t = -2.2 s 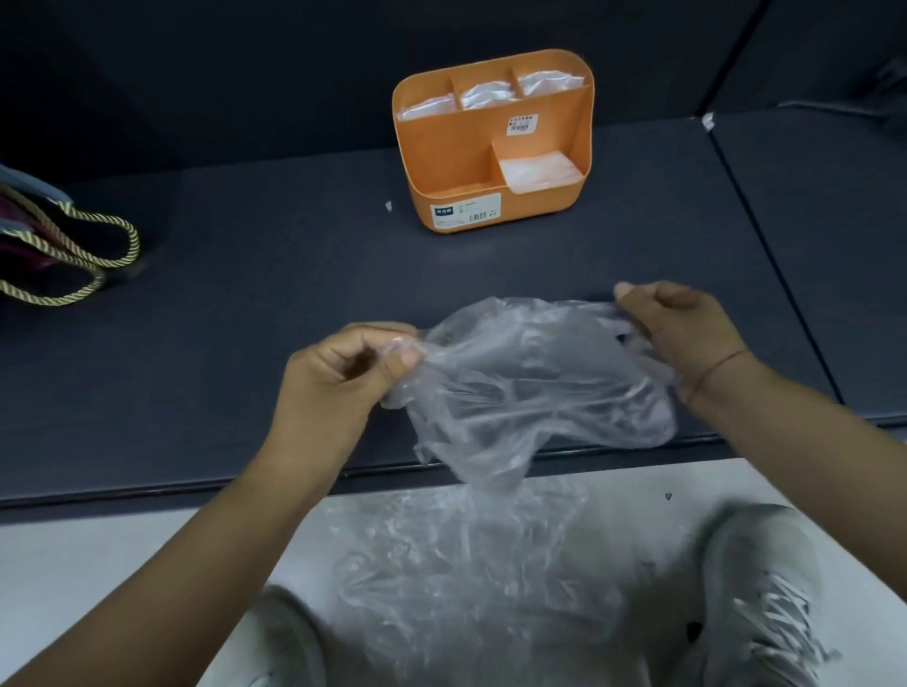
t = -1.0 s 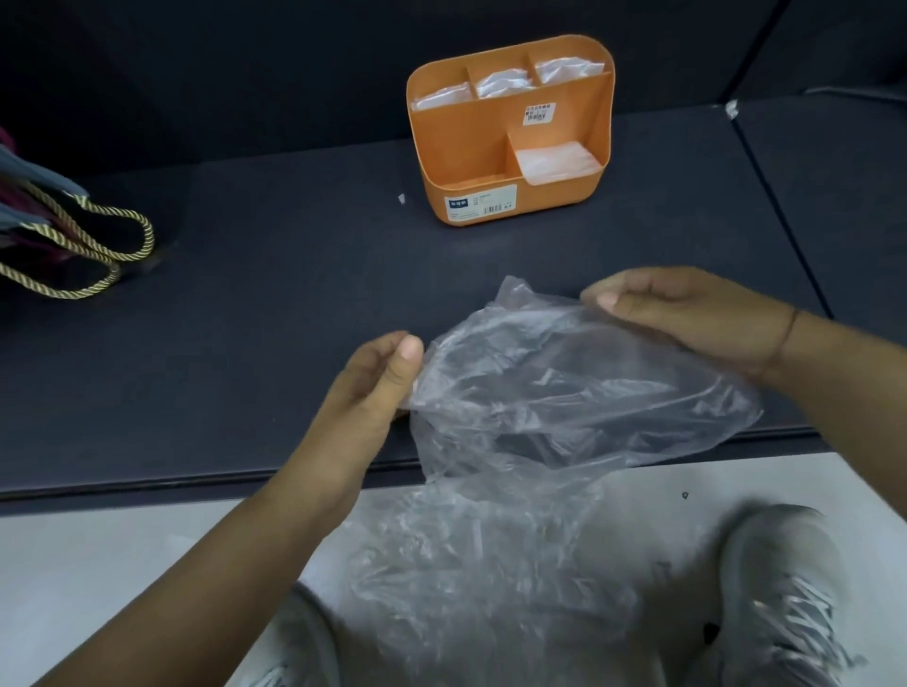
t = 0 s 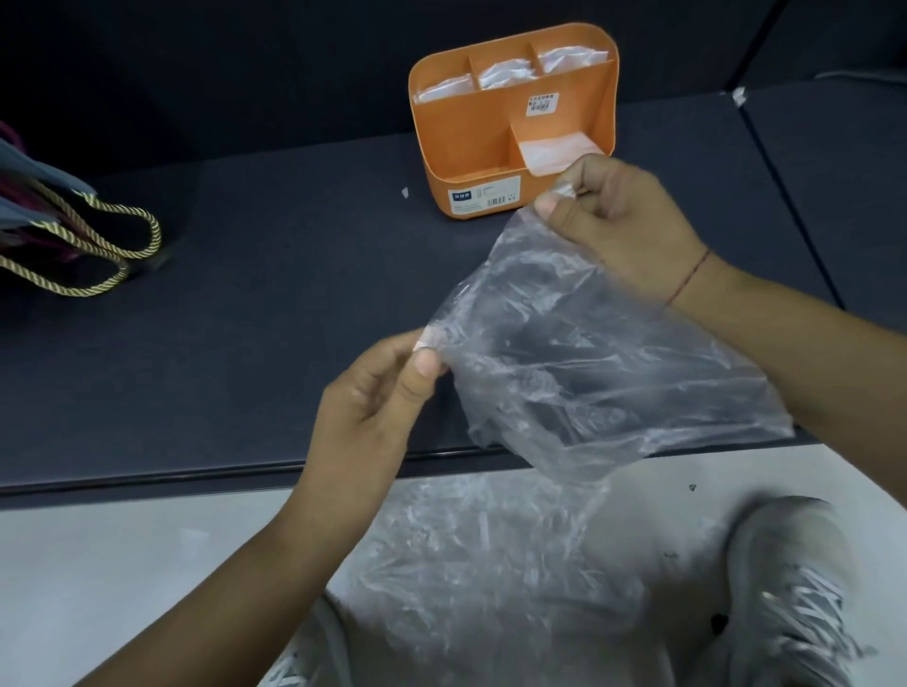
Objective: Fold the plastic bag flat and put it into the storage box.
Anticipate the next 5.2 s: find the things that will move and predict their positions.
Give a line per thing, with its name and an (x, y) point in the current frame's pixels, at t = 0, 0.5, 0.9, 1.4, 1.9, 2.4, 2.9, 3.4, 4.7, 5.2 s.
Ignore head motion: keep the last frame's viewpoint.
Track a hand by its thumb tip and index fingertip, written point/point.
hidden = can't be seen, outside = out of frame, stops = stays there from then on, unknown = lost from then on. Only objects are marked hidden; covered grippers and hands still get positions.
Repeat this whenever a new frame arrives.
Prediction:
clear plastic bag: (588, 361) (582, 361) (542, 360) (446, 371) (434, 368) (445, 335) (450, 320) (461, 318) (463, 322) (474, 333)
left hand: (431, 345)/(460, 339) (385, 337)/(375, 396) (388, 323)/(380, 361) (382, 279)/(387, 292) (368, 298)/(374, 310) (351, 269)/(355, 281) (366, 366)/(391, 374) (342, 367)/(354, 381) (361, 389)/(368, 409) (370, 393)/(345, 384)
right hand: (531, 199)/(547, 212) (562, 235)/(539, 247) (558, 270)/(571, 285) (586, 230)/(563, 258) (572, 252)/(573, 246) (648, 199)/(652, 183) (501, 403)/(499, 364) (633, 284)/(616, 320) (655, 324)/(629, 323) (753, 341)/(735, 303)

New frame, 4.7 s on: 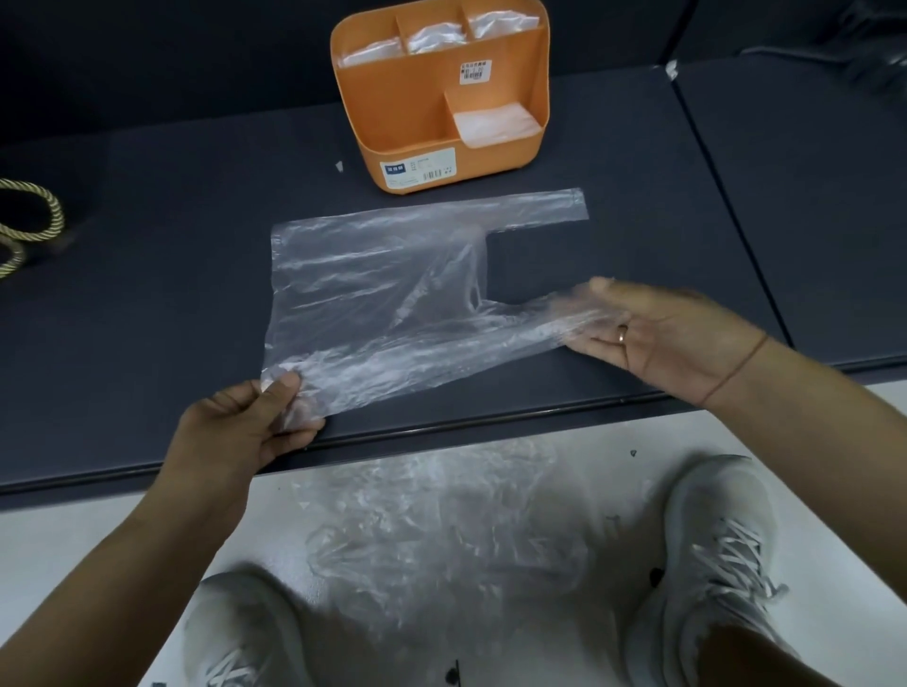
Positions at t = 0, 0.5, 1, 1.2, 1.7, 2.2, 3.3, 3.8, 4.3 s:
clear plastic bag: (397, 300) (412, 311) (404, 309) (419, 310) (412, 300) (403, 307) (406, 323) (419, 281) (420, 280)
left hand: (295, 374)/(303, 394) (304, 377)/(278, 370) (351, 309)/(317, 254) (354, 305)/(313, 249) (425, 434)/(384, 357) (391, 434)/(339, 352) (298, 422)/(311, 423) (286, 258)/(293, 288) (352, 289)/(332, 242)
right hand: (584, 295)/(564, 296) (679, 309)/(663, 274) (397, 317)/(410, 246) (519, 281)/(549, 221) (456, 407)/(468, 333) (593, 340)/(620, 327) (677, 359)/(636, 344) (573, 200)/(585, 222) (471, 201)/(451, 186)

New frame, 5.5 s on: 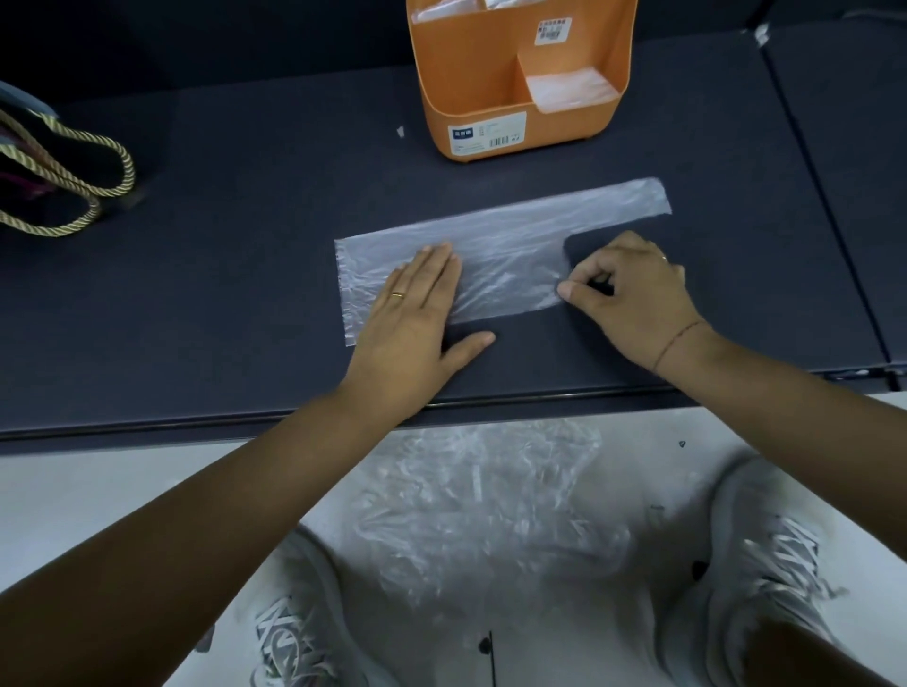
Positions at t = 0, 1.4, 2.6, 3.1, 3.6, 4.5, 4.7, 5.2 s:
clear plastic bag: (482, 262) (488, 278) (513, 267) (517, 262) (527, 300) (464, 315) (468, 324) (479, 328)
left hand: (489, 326)/(452, 244) (350, 296)/(357, 303) (442, 330)/(401, 264) (427, 312)/(397, 239) (564, 383)/(552, 280) (434, 264)/(453, 261) (419, 259)/(429, 256) (548, 384)/(494, 309)
right hand: (556, 282)/(568, 295) (557, 242)/(565, 267) (587, 306)/(606, 233) (638, 257)/(658, 251) (647, 372)/(670, 370) (511, 357)/(508, 350) (514, 362)/(515, 354) (528, 367)/(528, 353)

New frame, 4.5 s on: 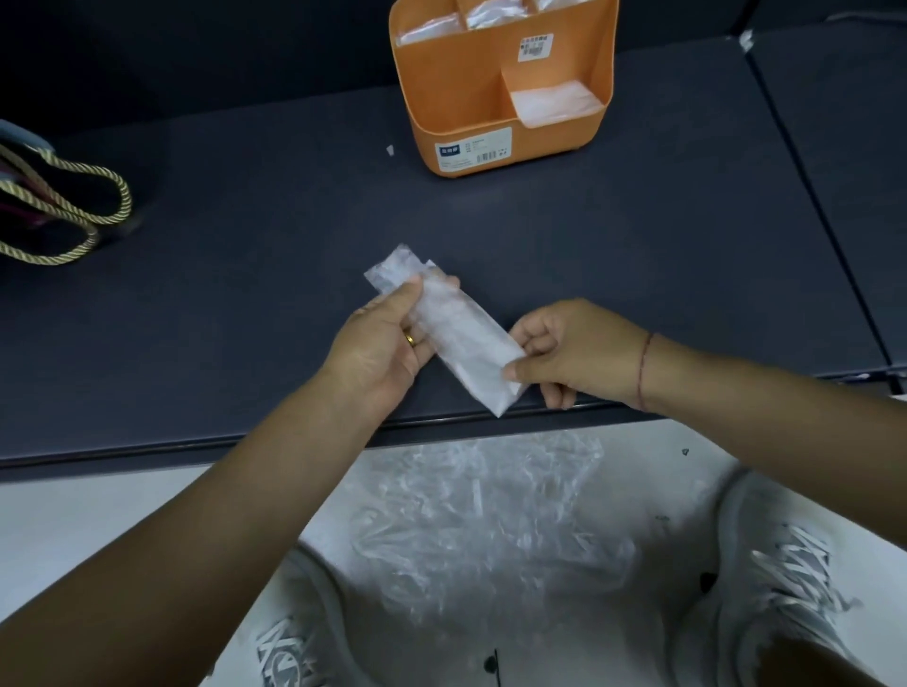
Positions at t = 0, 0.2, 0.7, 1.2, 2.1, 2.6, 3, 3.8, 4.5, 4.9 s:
clear plastic bag: (456, 330) (460, 339) (471, 343) (481, 353) (481, 362) (470, 334) (474, 343) (495, 352) (593, 246) (590, 268)
left hand: (425, 280)/(444, 277) (410, 276)/(420, 272) (541, 397)/(487, 322) (549, 427)/(484, 320) (475, 397)/(488, 366) (450, 354)/(459, 359) (469, 361)/(453, 308) (504, 345)/(436, 267) (478, 204)/(488, 194) (483, 174)/(483, 154)
right hand: (505, 371)/(501, 364) (508, 376)/(509, 368) (522, 380)/(521, 367) (533, 381)/(563, 382) (567, 385)/(520, 334) (496, 338)/(499, 345) (489, 328)/(487, 335) (509, 330)/(521, 316) (607, 246)/(597, 249) (603, 265)/(591, 272)

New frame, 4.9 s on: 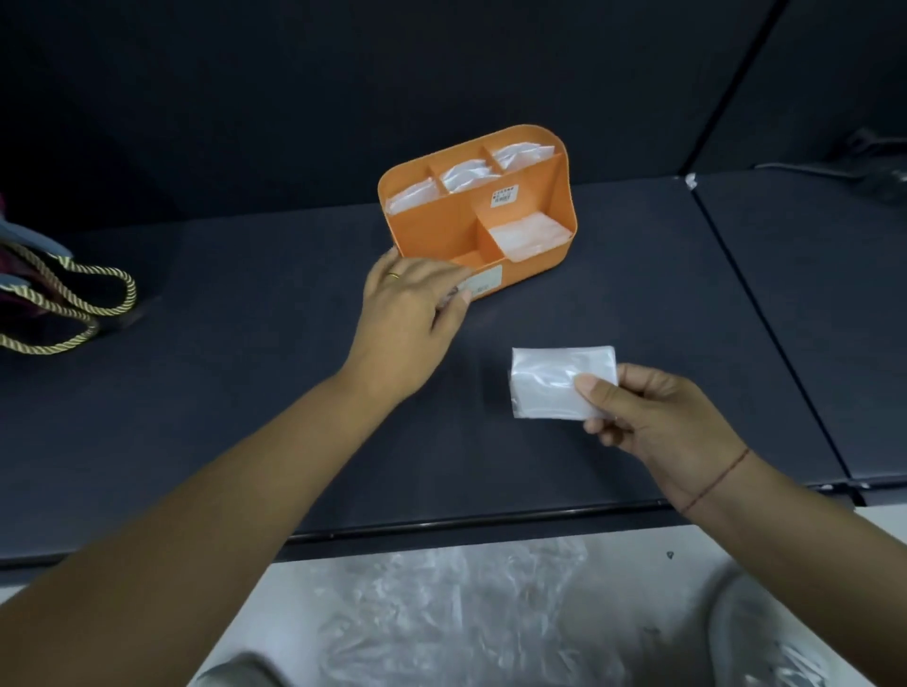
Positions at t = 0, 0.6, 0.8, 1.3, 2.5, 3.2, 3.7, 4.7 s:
clear plastic bag: (563, 382) (510, 363) (494, 364) (489, 369) (436, 269) stops
orange storage box: (479, 212) (489, 305) (493, 306) (493, 304) (483, 282) (478, 240) stops
clear plastic bag: hidden hidden hidden hidden hidden (475, 638) (473, 641) (501, 423)
left hand: (465, 292)/(466, 271) (447, 419)/(447, 350) (468, 390)/(422, 305) (471, 392)/(422, 305) (487, 414)/(481, 341) (451, 332)/(456, 253) (465, 342)/(458, 260) (461, 382)/(468, 390)
right hand: (575, 378)/(565, 383) (521, 350)/(537, 366) (484, 335)/(496, 337) (483, 338)/(499, 343) (527, 415)/(533, 386) (525, 645)/(514, 625) (503, 638)/(512, 642) (555, 382)/(570, 391)

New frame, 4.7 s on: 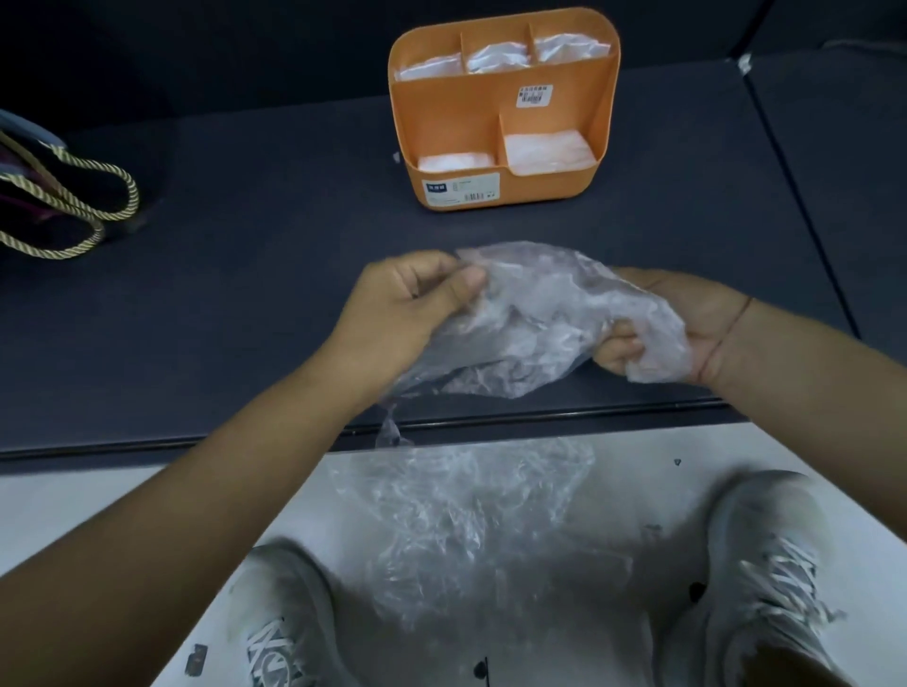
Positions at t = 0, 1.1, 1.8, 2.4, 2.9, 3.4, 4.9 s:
clear plastic bag: (524, 319) (520, 319) (534, 307) (517, 361) (433, 326) (425, 308) (451, 289)
left hand: (484, 277)/(490, 285) (407, 218)/(425, 271) (496, 288)/(486, 297) (412, 306)/(405, 273) (414, 259)/(425, 268) (362, 243)/(377, 256) (389, 374)/(410, 389)
right hand: (583, 275)/(598, 285) (558, 194)/(571, 219) (628, 181)/(619, 202) (567, 252)/(570, 252) (570, 282)/(549, 226) (571, 270)/(564, 302) (452, 395)/(455, 412)

